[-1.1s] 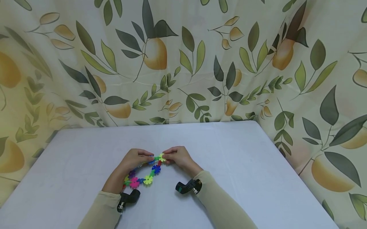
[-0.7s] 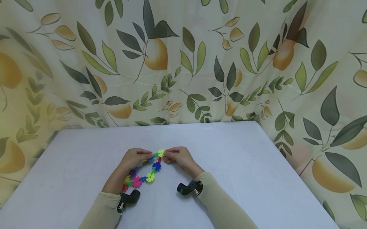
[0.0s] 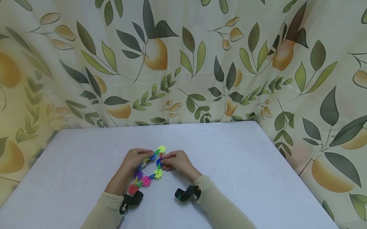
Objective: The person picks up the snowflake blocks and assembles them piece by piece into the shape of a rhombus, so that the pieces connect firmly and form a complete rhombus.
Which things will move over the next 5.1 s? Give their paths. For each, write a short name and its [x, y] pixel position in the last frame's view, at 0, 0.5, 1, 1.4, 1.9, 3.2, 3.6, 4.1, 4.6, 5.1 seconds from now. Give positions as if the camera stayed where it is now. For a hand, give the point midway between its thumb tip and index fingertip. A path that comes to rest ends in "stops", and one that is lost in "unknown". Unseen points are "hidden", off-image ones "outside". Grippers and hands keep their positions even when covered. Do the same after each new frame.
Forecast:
multicolored snowflake block rhombus: [149, 169] [159, 169] [166, 176] [170, 181] [169, 181] [170, 181] [170, 181] [171, 181] [171, 182] [173, 175]
left hand: [160, 152] [161, 154] [165, 155] [173, 155] [173, 155] [171, 155] [172, 156] stops
right hand: [168, 160] [174, 156] [179, 160] [182, 165] [181, 165] [180, 164] [179, 164] [179, 164] [179, 163] [184, 159]

